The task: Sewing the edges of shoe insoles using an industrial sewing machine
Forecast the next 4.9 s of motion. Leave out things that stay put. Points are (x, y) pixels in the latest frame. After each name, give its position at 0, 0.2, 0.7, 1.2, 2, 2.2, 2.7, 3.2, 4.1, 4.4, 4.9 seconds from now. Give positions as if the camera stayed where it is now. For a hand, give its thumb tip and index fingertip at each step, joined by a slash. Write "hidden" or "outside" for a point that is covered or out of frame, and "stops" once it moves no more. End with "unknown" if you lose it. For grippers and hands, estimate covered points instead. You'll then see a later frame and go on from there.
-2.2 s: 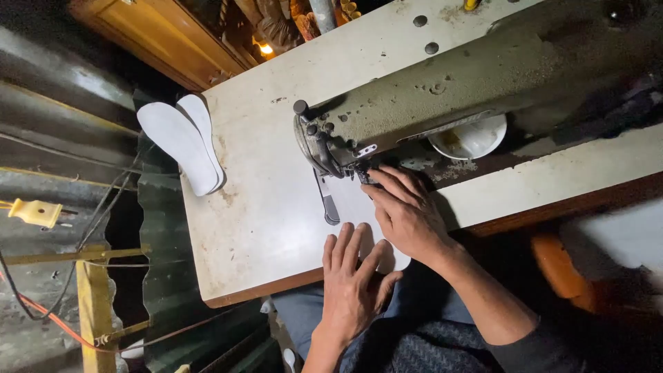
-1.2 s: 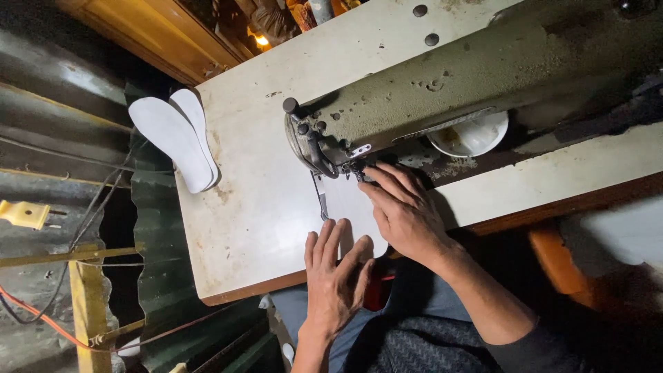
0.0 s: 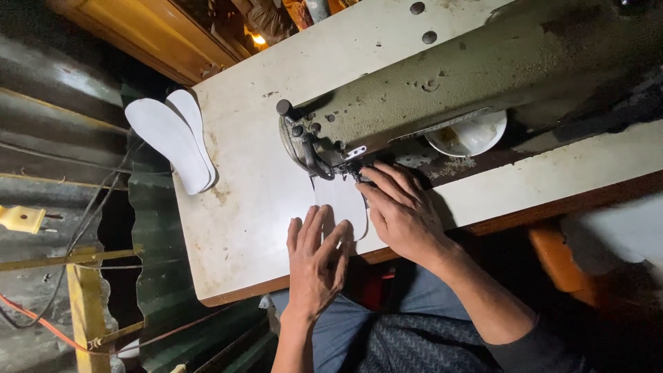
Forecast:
white shoe insole: (339, 191) (337, 189) (335, 186) (335, 186) (335, 185) (335, 185) (333, 183) (296, 151) (291, 201) (310, 215) (328, 208)
left hand: (345, 246)/(345, 223) (343, 242)/(342, 219) (338, 233)/(341, 212) (334, 222)/(337, 201) (331, 209)/(327, 186) (332, 206)/(328, 185) (329, 200)/(324, 182) (331, 201)/(326, 183) (347, 214)/(336, 194) (350, 224)/(346, 201) (354, 245)/(348, 214)
right hand: (373, 200)/(358, 184) (370, 200)/(358, 185) (365, 200)/(358, 187) (363, 200)/(357, 187) (360, 202)/(357, 187) (359, 203)/(357, 188) (358, 205)/(354, 187) (354, 207)/(352, 187) (353, 207)/(353, 187) (355, 208)/(353, 189) (359, 205)/(354, 184)

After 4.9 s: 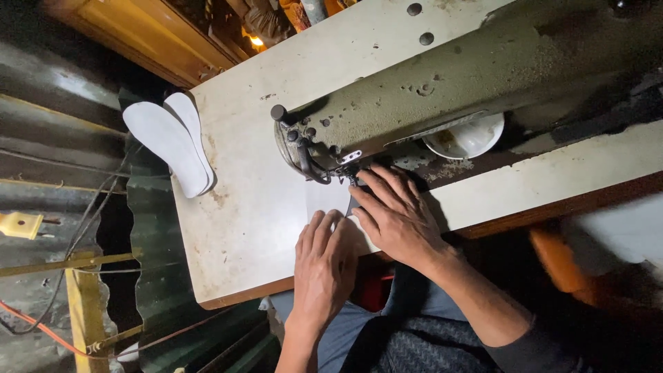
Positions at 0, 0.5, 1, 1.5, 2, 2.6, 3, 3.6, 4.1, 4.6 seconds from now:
white shoe insole: (325, 211) (324, 226) (328, 221) (337, 206) (332, 200) (331, 196) (330, 192) (330, 191) stops
left hand: (351, 249)/(345, 218) (333, 274)/(326, 248) (342, 283)/(338, 263) (349, 272)/(347, 259) (344, 257)/(337, 239) (339, 243)/(331, 225) (344, 231)/(330, 215) (340, 222)/(328, 198) (335, 212)/(323, 186) (334, 204)/(324, 178)

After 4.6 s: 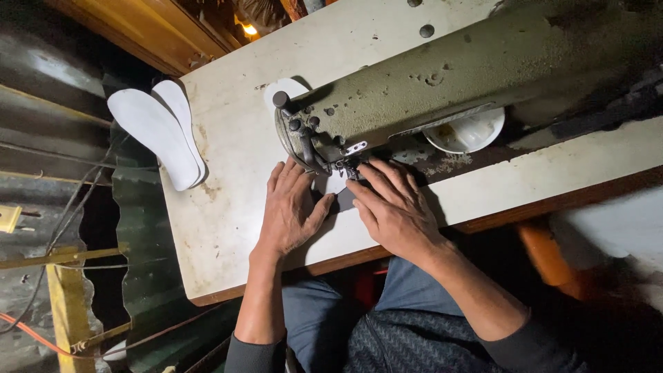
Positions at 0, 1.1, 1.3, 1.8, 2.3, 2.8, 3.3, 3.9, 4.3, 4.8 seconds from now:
white shoe insole: (329, 180) (281, 197) (302, 219) (352, 208) (349, 211) (341, 204) (336, 197) (335, 190) stops
left hand: (333, 198)/(322, 172) (350, 213)/(329, 187) (349, 225)/(340, 198) (384, 245)/(380, 216) (392, 259)/(372, 227) (373, 256)/(361, 231) (358, 249)/(351, 228) (354, 234)/(337, 211) (349, 226)/(332, 201) (346, 216)/(322, 182)
right hand: (356, 201)/(349, 186) (357, 202)/(350, 185) (357, 201)/(351, 185) (368, 194)/(354, 185) (371, 199)/(356, 184) (369, 199)/(355, 182) (364, 198)/(354, 183) (362, 196)/(353, 182) (358, 198)/(354, 182) (356, 198)/(354, 181)

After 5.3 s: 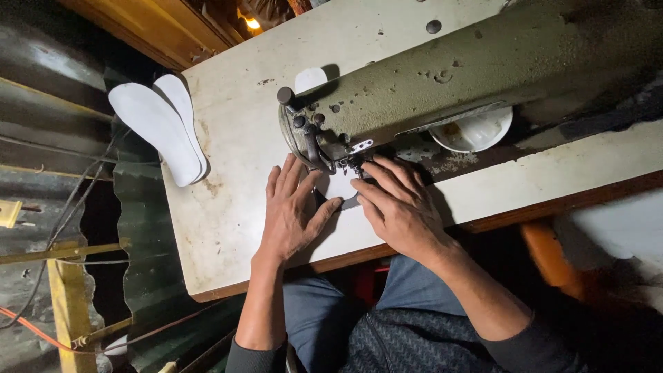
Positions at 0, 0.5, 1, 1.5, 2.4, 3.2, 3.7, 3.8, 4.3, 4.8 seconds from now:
white shoe insole: (337, 182) (331, 179) (286, 166) (323, 211) (347, 198) (344, 194) (343, 189) (343, 189) (342, 186) (343, 183)
left hand: (339, 202)/(322, 173) (340, 195)/(322, 175) (333, 204)/(326, 180) (356, 228)/(360, 196) (367, 241)/(354, 214) (363, 245)/(353, 224) (356, 234)/(354, 219) (355, 232)/(355, 217) (348, 220)/(351, 209) (339, 210)/(343, 200)

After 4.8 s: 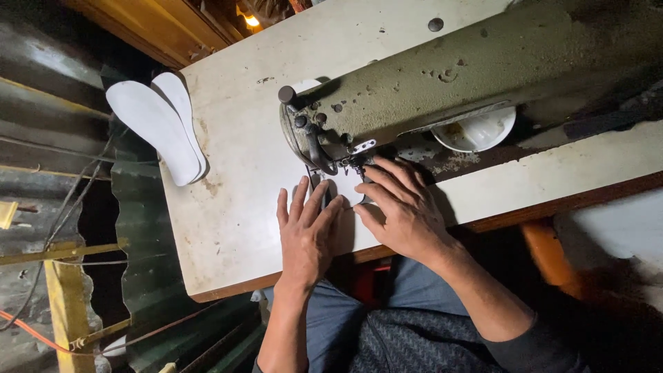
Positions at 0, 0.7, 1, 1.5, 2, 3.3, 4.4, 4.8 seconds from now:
white shoe insole: (343, 183) (339, 178) (336, 175) (291, 133) (317, 206) (351, 201) (341, 193) (339, 189)
left hand: (339, 210)/(343, 200) (303, 164)/(312, 138) (315, 161)/(314, 128) (312, 165)/(312, 138) (330, 238)/(329, 212) (392, 255)/(369, 215) (358, 244)/(350, 215) (352, 237)/(344, 208)
right hand: (357, 205)/(357, 189) (355, 206)/(351, 188) (352, 206)/(348, 187) (352, 202)/(349, 182) (358, 198)/(352, 177) (371, 195)/(359, 180) stops

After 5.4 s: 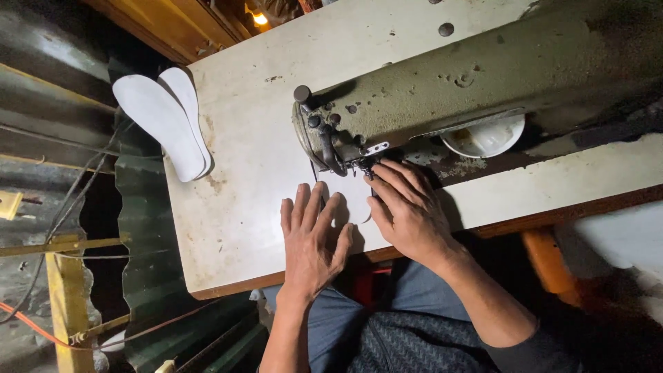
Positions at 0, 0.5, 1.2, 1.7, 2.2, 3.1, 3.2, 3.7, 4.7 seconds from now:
white shoe insole: (345, 186) (348, 185) (348, 181) (346, 179) (345, 176) (289, 169) (290, 180) (335, 204) (355, 203)
left hand: (350, 227)/(340, 195) (346, 217)/(335, 185) (334, 190)/(331, 165) (334, 186)/(328, 153) (336, 181)/(328, 148) (341, 203)/(330, 180) (342, 205)/(330, 183) (369, 225)/(356, 202) (393, 260)/(374, 226)

